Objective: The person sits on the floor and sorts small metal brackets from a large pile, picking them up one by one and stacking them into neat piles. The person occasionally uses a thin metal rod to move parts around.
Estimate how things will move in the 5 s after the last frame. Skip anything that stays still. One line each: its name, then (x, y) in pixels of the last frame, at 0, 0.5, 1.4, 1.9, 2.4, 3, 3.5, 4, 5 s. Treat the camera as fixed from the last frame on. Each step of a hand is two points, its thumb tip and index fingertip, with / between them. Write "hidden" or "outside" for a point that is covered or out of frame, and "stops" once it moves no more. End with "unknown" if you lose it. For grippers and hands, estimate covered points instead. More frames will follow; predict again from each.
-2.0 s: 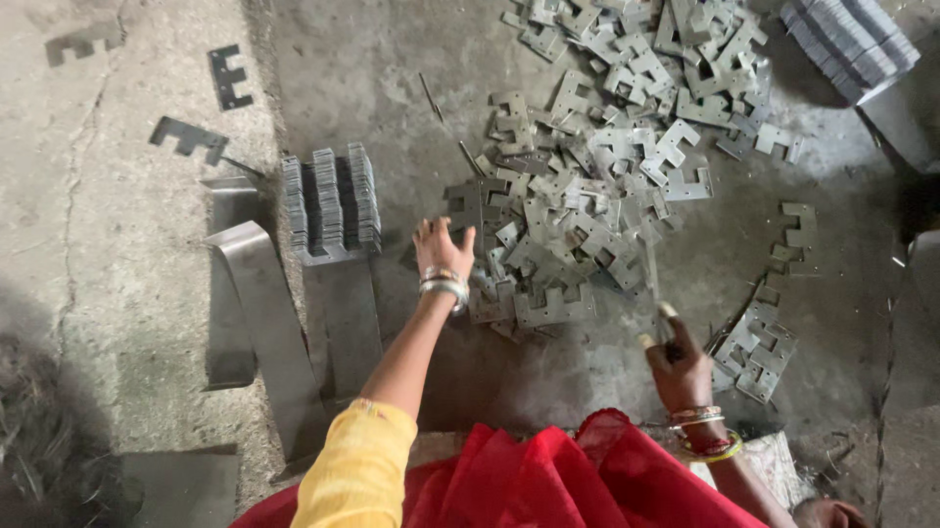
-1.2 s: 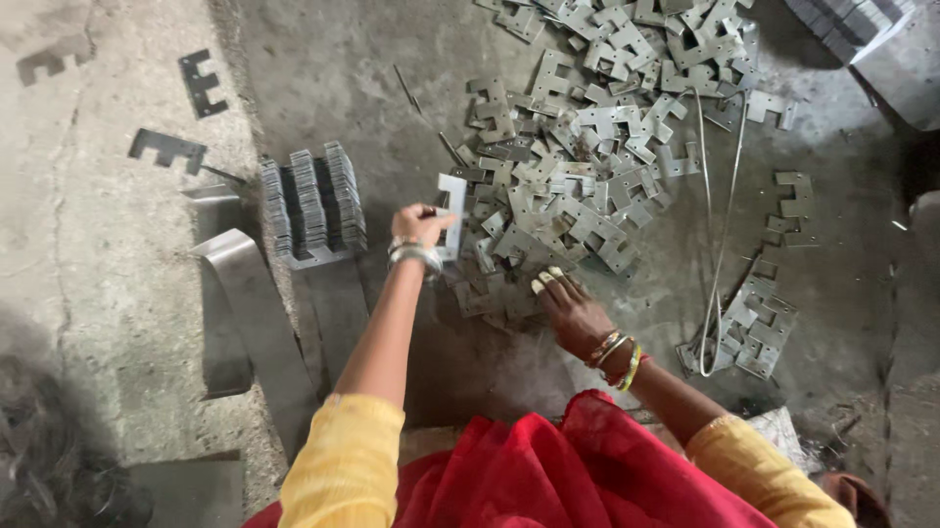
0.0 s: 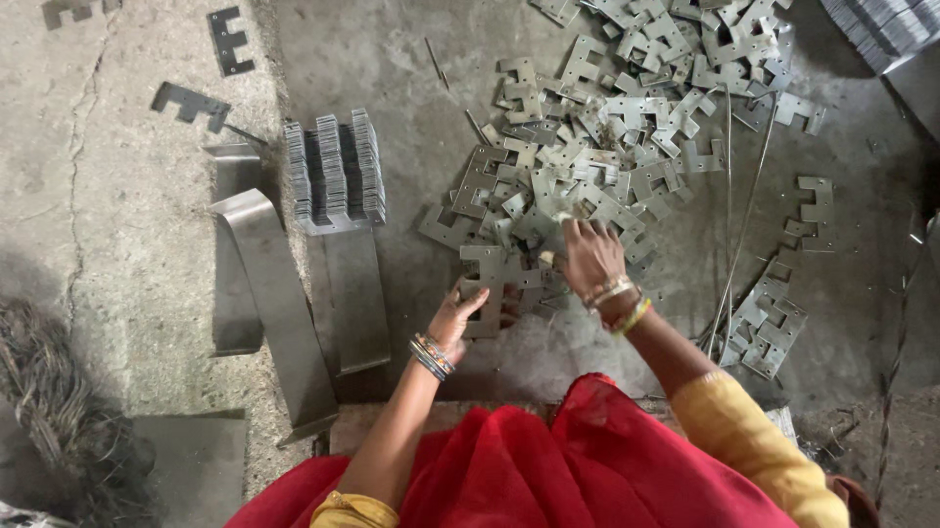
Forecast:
handful of E-shaped metal plates: (482, 290) (488, 303) (489, 290) (492, 297) (493, 294) (488, 303) (481, 301) (473, 299) (452, 311)
left hand: (485, 289)/(490, 277) (463, 280)/(487, 277) (450, 267)/(502, 272) (443, 268)/(493, 264) (472, 272)/(500, 273) (453, 270)/(502, 282) (467, 283)/(476, 279) (435, 269)/(487, 272) (414, 283)/(467, 290)
right hand: (552, 257)/(563, 224) (535, 274)/(535, 250) (548, 210)/(575, 175) (555, 222)/(531, 197) (566, 249)/(574, 220) (553, 271)/(542, 245) (614, 226)/(609, 209) (534, 286)/(550, 258) (534, 299)/(524, 279)

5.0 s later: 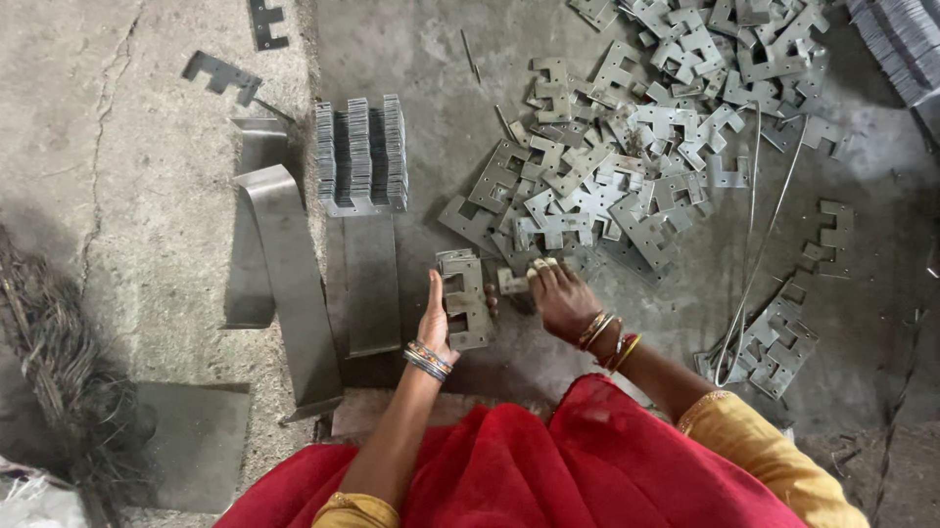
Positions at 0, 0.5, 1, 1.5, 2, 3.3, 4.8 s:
handful of E-shaped metal plates: (464, 299) (479, 310) (475, 302) (486, 294) (481, 297) (484, 304) (481, 305)
left hand: (429, 269)/(481, 279) (440, 275)/(486, 291) (455, 279)/(491, 283) (437, 267)/(497, 280) (448, 269)/(498, 283) (452, 270)/(497, 282) (442, 273)/(495, 285)
right hand: (548, 293)/(539, 272) (549, 287)/(517, 274) (577, 264)/(590, 229) (538, 330)/(545, 293) (557, 301)/(561, 276) (603, 297)/(616, 272) (519, 275)/(547, 237)

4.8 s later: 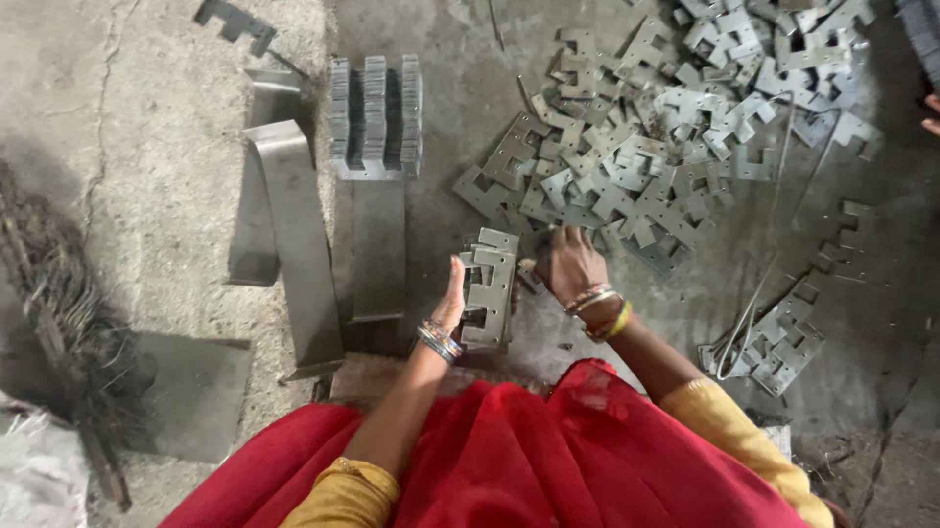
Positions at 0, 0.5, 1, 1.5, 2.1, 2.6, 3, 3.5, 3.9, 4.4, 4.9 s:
handful of E-shaped metal plates: (488, 289) (483, 286) (498, 284) (502, 280) (513, 280) (509, 282) (509, 286) (511, 287) (507, 288) stops
left hand: (452, 253)/(504, 270) (465, 267)/(485, 260) (471, 262)/(503, 264) (477, 259)/(522, 276) (498, 264)/(526, 273) (502, 269)/(518, 260) (474, 255)/(523, 270) (489, 263)/(524, 280) (474, 258)/(527, 277) (471, 261)/(527, 283) (486, 270)/(523, 277)
right hand: (530, 262)/(561, 226) (580, 278)/(574, 261) (573, 269)/(573, 251) (654, 251)/(656, 214) (619, 223)/(630, 190) (623, 254)/(631, 235) (652, 266)/(628, 238) (625, 271)/(622, 264) (654, 276)/(653, 251) (594, 254)/(583, 226) (624, 287)/(626, 262)

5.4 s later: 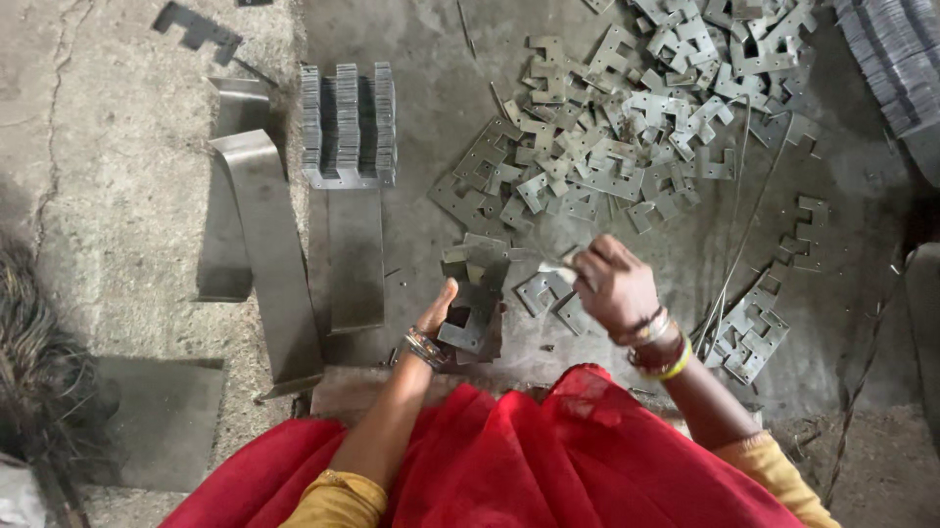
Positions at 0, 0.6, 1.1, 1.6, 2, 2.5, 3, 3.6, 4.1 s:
handful of E-shaped metal plates: (474, 298) (475, 302) (471, 303) (461, 306) (452, 315) (383, 292) (380, 236) (321, 201) (322, 208)
left hand: (449, 276)/(497, 294) (438, 283)/(493, 290) (433, 283)/(490, 296) (419, 286)/(479, 293) (419, 304)/(466, 304) (382, 297)/(399, 267) (354, 271)/(362, 232) (307, 224)/(244, 159) (257, 163)/(228, 151)
right hand: (571, 277)/(573, 255) (609, 288)/(586, 277) (561, 283)/(540, 262) (564, 307)/(549, 282) (533, 279)/(520, 271) (405, 289)/(402, 213) (379, 258)/(389, 206) (323, 220)/(373, 154) (370, 207)/(386, 133)

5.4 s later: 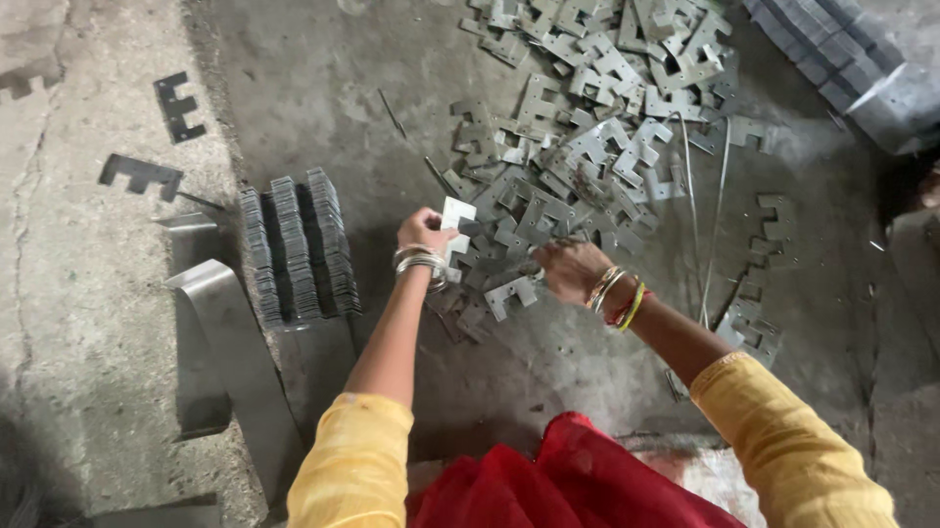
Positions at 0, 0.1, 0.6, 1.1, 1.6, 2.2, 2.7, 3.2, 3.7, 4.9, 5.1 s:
handful of E-shaped metal plates: (455, 235) (449, 229) (436, 306) (429, 338) (467, 329) (453, 326) (499, 319) (477, 320) (478, 322) (432, 349) (417, 347)
left hand: (458, 231)/(438, 219) (451, 227)/(433, 222) (435, 314)/(417, 299) (430, 351)/(406, 353) (460, 350)/(453, 316) (467, 338)/(454, 321) (492, 294)/(500, 293) (484, 314)/(481, 298) (484, 322)/(475, 308) (391, 326)/(443, 329) (377, 330)/(422, 326)
right hand: (551, 270)/(533, 248) (576, 264)/(560, 246) (551, 313)/(534, 295) (562, 335)/(553, 313) (578, 348)/(571, 333) (754, 322)/(772, 325) (599, 300)/(601, 287) (576, 275)/(577, 266) (541, 324)/(526, 310) (485, 258)/(482, 233) (488, 263)/(489, 223)

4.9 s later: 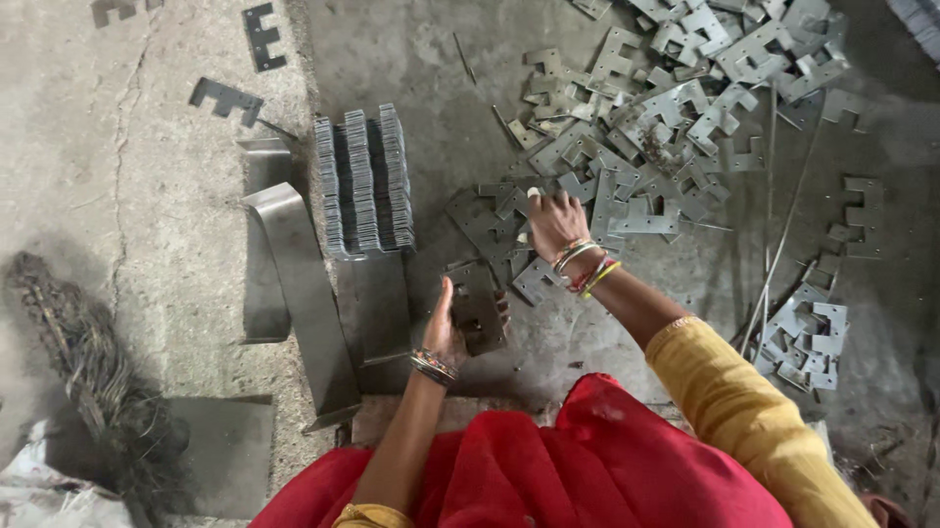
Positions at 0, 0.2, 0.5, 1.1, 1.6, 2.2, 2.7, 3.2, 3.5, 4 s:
handful of E-shaped metal plates: (477, 305) (463, 302) (455, 301) (442, 305) (459, 300) (463, 306) (452, 308) (458, 314) (458, 313) (470, 326)
left hand: (441, 278)/(490, 289) (429, 280)/(470, 284) (425, 279)/(460, 278) (397, 290)/(446, 278) (406, 283)/(457, 274) (405, 287)/(461, 280) (399, 289)/(462, 284) (401, 294)/(474, 289) (404, 289)/(477, 291) (423, 297)/(489, 308)
right hand: (539, 226)/(540, 201) (542, 232)/(548, 192) (549, 213)/(551, 190) (485, 244)/(489, 225) (550, 288)/(534, 261) (500, 249)/(526, 223) (541, 274)/(546, 244) (529, 269)/(536, 243) (566, 311)/(568, 285) (588, 269)/(611, 241)

